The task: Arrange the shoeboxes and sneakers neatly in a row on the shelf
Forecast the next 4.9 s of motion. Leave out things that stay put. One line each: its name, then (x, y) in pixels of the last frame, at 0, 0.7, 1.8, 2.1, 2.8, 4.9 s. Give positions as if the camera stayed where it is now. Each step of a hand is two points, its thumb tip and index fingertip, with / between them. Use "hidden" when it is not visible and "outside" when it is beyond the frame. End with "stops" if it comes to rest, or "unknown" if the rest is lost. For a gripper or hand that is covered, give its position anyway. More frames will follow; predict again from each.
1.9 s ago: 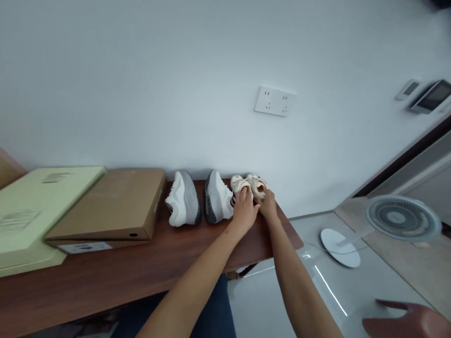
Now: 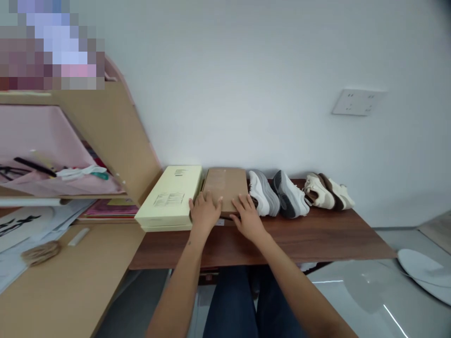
brown cardboard shoebox: (225, 190) (237, 192) stops
white sneaker with grey sole: (263, 193) (263, 193) (272, 186) (272, 189) (273, 194) (273, 194)
left hand: (220, 198)/(209, 191) (229, 199)/(218, 191) (237, 200)/(223, 192) (235, 200)/(223, 192) (149, 235)/(130, 225) (143, 203)/(152, 202)
right hand: (232, 215)/(231, 201) (287, 195)/(297, 191) (272, 202)/(273, 195) (279, 203)/(276, 197) (250, 233)/(250, 217) (184, 205)/(196, 196)

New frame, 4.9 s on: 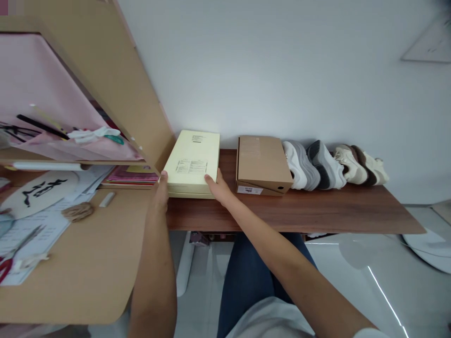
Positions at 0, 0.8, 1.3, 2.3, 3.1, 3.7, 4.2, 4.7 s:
pale yellow shoebox: (192, 163) (195, 158) (200, 159) (211, 160) (196, 162) (194, 163) (199, 164) (200, 163)
left hand: (164, 171)/(171, 170) (169, 159)/(164, 154) (179, 169)/(186, 163) (195, 177)/(199, 177) (161, 165)/(164, 160) unknown
right hand: (204, 174)/(214, 166) (207, 168)/(212, 164) (205, 162)/(214, 154) (226, 167)/(224, 155) (217, 170)/(225, 156) (215, 181)/(219, 167) (219, 189)/(223, 175) (224, 190)/(223, 175)

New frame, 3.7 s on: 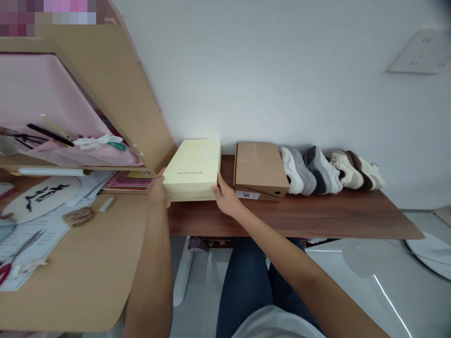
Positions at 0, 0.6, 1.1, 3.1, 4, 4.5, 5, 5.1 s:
brown cardboard shoebox: (261, 169) (261, 169) (261, 169) (251, 160) (258, 162) (263, 163) (269, 163) (270, 163)
right hand: (212, 186)/(217, 172) (217, 194)/(221, 180) (222, 195)/(221, 180) (274, 174)/(271, 167) (272, 161)/(267, 153) (276, 163)/(274, 150) (296, 163)/(290, 151) (299, 163)/(291, 153)

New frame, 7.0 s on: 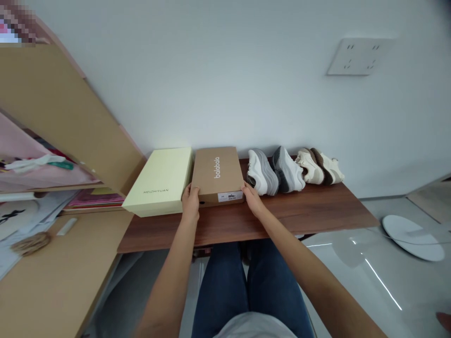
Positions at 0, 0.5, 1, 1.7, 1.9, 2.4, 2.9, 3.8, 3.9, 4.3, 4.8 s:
white sneaker with grey sole: (262, 173) (262, 173) (262, 173) (269, 174) (268, 171) (263, 171) (261, 172) (256, 161) (255, 162) (253, 165) (250, 169)
white sneaker with grey sole: (288, 171) (288, 171) (288, 171) (288, 170) (288, 169) (286, 170) (285, 170) (283, 159) (283, 159) (279, 166) (275, 170)
left hand: (197, 188)/(195, 183) (196, 184)/(190, 178) (197, 180)/(189, 170) (257, 172)/(251, 158) (263, 178)/(258, 165) (259, 187)/(252, 176) (264, 187)/(260, 186) (268, 181)/(264, 175) (267, 181)/(264, 176) (265, 183)/(262, 178) (262, 187)/(260, 182)

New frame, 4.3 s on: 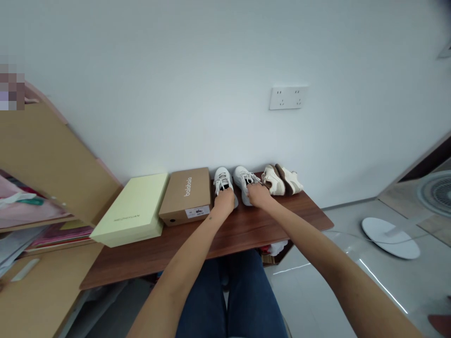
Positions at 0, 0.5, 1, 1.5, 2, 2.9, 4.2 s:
left hand: (233, 200)/(231, 196) (231, 204)/(230, 199) (237, 196)/(233, 191) (268, 195)/(265, 190) (275, 196)/(270, 192) (276, 189)/(276, 186) (274, 191)/(276, 187)
right hand: (250, 197)/(248, 192) (247, 199)/(244, 197) (246, 194)/(247, 187) (281, 190)/(280, 184) (301, 189)/(300, 182) (300, 188)/(297, 182) (290, 189)/(286, 184)

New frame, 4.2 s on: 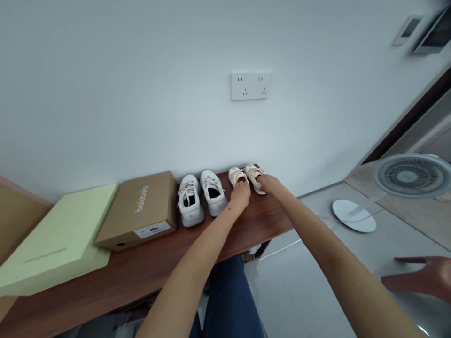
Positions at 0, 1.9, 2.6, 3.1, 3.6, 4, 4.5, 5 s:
pale yellow shoebox: (60, 237) (71, 237) (55, 238) (55, 245) stops
brown cardboard shoebox: (140, 209) (140, 209) (140, 209) (137, 210) (115, 233) (126, 218) (131, 214) (131, 214)
left hand: (244, 193)/(247, 188) outside/(16, 271) (71, 258)/(60, 243) (91, 243)/(105, 231) (149, 246)/(152, 224) (161, 227)/(162, 212) (191, 207)/(188, 206) (198, 229)/(180, 219)
right hand: (261, 188)/(258, 183) (52, 275)/(78, 257) (85, 255)/(72, 270) (154, 218)/(168, 206) (161, 234)/(152, 232) (168, 228)/(168, 221) (217, 199)/(225, 195) (249, 199)/(254, 193)

